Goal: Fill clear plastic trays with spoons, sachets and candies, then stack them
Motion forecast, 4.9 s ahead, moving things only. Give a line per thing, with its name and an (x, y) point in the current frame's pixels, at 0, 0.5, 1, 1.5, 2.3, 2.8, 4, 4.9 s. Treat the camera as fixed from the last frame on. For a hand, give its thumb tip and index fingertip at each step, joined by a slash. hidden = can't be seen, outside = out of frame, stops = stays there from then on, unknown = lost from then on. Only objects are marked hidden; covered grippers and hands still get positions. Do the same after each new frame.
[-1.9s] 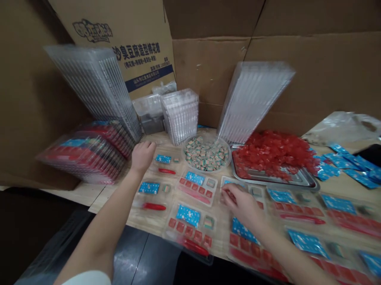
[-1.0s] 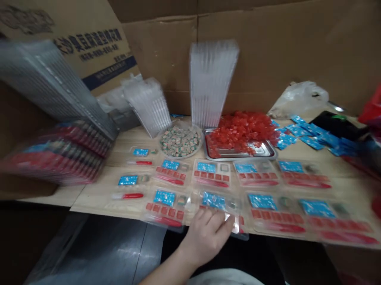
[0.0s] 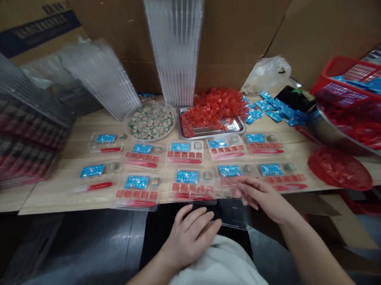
clear plastic compartment tray: (223, 212) (194, 182) (194, 178) (196, 179) (199, 178) (199, 178) (195, 180) (194, 178)
red wrapped candy: hidden hidden hidden (211, 125) (204, 171) (206, 181) (197, 176) (196, 176)
left hand: (211, 228)/(220, 223) (197, 209)/(203, 199) (199, 201)/(201, 202) (198, 200)/(201, 198) (205, 176)/(199, 169) (206, 179)/(201, 179) (193, 203)/(199, 199) (192, 201)/(199, 199)
right hand: (236, 183)/(228, 179) (248, 177)/(243, 171) (244, 170)/(239, 167) (213, 127)/(210, 125) (210, 169)/(208, 170) (212, 184)/(206, 176) (202, 178)/(194, 173) (231, 151)/(226, 149)

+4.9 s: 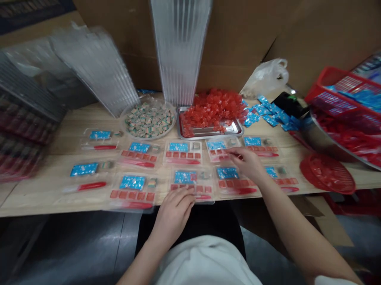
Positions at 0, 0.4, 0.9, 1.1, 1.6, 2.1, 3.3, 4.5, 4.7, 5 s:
red wrapped candy: hidden (211, 127) (198, 176) (199, 178) (204, 176) stops
red wrapped candy: hidden hidden hidden hidden (220, 134) (205, 149) (203, 185) (212, 195) (211, 193) (215, 175)
left hand: (190, 203)/(197, 200) (191, 203)/(198, 199) (190, 203)/(197, 200) (190, 203)/(197, 200) (191, 203)/(198, 199) (196, 156)/(202, 156) (211, 189)/(206, 190) (209, 193)/(208, 198) (213, 192)/(208, 198) (197, 195)/(195, 183)
right hand: (229, 153)/(224, 150) (219, 126)/(214, 125) (203, 179)/(195, 177) (204, 182)/(197, 180) (214, 140)/(212, 139) (209, 142)/(207, 148) (209, 186)/(213, 186) (215, 186)/(217, 196) (215, 195)/(210, 189) (216, 179)/(213, 176)

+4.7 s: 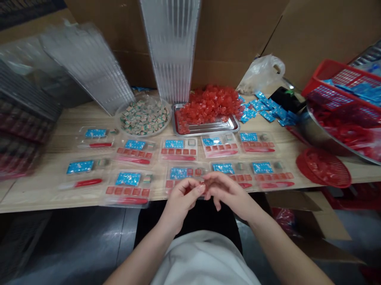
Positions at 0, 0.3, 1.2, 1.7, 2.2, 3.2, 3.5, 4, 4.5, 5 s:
clear plastic compartment tray: (188, 176) (188, 176) (188, 176) (188, 176) (189, 174) (186, 177) (185, 177) (183, 169) (84, 173) (82, 175)
red wrapped candy: (203, 187) (209, 170) (206, 171) (206, 171) (206, 171) hidden hidden hidden hidden hidden
red wrapped candy: hidden (181, 187) (189, 182) (187, 179) (182, 171) hidden hidden hidden hidden hidden
left hand: (205, 186)/(201, 192) (190, 189)/(189, 178) (189, 183)/(186, 178) (184, 192)/(182, 186) (177, 196)/(185, 195) (177, 193)/(181, 193) (177, 194)/(181, 194) (165, 183)/(171, 178) (53, 175)/(53, 174) (69, 174)/(52, 167)
right hand: (207, 190)/(204, 184) (210, 174)/(207, 171) (196, 183)/(191, 181) (191, 180)/(187, 175) (191, 141)/(189, 140) (174, 171)/(171, 172) (174, 170)/(168, 166) (215, 172)/(203, 166) (104, 162)/(106, 151) (113, 170)/(108, 158)

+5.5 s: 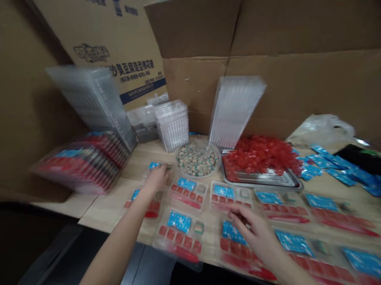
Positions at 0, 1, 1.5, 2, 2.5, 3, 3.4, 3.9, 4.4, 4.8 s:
clear plastic compartment tray: (162, 168) (255, 245) (263, 246) (280, 251) (280, 251) (280, 251) (280, 251) (280, 251) (258, 245) (253, 240)
red wrapped candy: hidden hidden (248, 170) (284, 255) (299, 269) (288, 265) (291, 258) (288, 251) (275, 246) (276, 242)
left hand: (168, 169)/(167, 164) (263, 282)/(270, 281) (260, 275)/(269, 266) (274, 247)/(265, 242) (293, 271)/(283, 266) (277, 255)/(274, 257) (277, 258)/(280, 256) (272, 267)/(273, 268) (261, 277)/(269, 272) (262, 275)/(272, 274)
right hand: (233, 215)/(226, 208) (244, 166)/(244, 161) (245, 172)/(244, 173) (280, 246)/(277, 247) (292, 257)/(292, 259) (287, 259)/(279, 247) (288, 266)/(275, 254) (291, 256)/(286, 248) (274, 251)/(272, 242) (267, 181)/(263, 179)

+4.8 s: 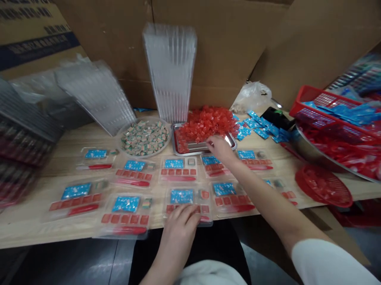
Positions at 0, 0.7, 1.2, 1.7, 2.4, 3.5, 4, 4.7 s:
red wrapped candy: (208, 145) (197, 154) (198, 169) (199, 180) (208, 179) (208, 206) (208, 205) (206, 196)
left hand: (195, 221)/(202, 217) (195, 158)/(194, 148) (198, 173)/(196, 162) (202, 184)/(205, 179) (210, 180)/(206, 181) (212, 203)/(212, 202) (210, 203)/(207, 206) (197, 223)/(201, 218)
right hand: (209, 147)/(206, 146) (201, 157)/(195, 152) (203, 174)/(202, 176) (212, 182)/(211, 186) (339, 179)/(341, 185) (216, 209)/(212, 203) (215, 209)/(216, 206) (212, 197)/(209, 193)

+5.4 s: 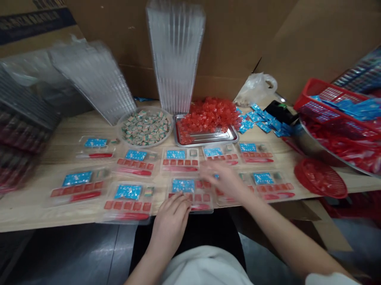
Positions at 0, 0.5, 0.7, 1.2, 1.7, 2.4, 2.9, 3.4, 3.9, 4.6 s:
red wrapped candy: hidden (207, 134) (192, 189) (192, 182) (192, 182) hidden hidden hidden hidden hidden
red wrapped candy: hidden hidden hidden hidden (212, 134) (185, 183) (187, 182) (184, 184) stops
right hand: (205, 167)/(201, 164) (205, 138)/(204, 140) (195, 180)/(196, 184) (202, 160)/(199, 162) (211, 131)/(210, 129) (185, 181)/(185, 182) (188, 181)/(185, 181) (184, 182)/(184, 183) (182, 185)/(180, 186) (183, 182)/(179, 179)

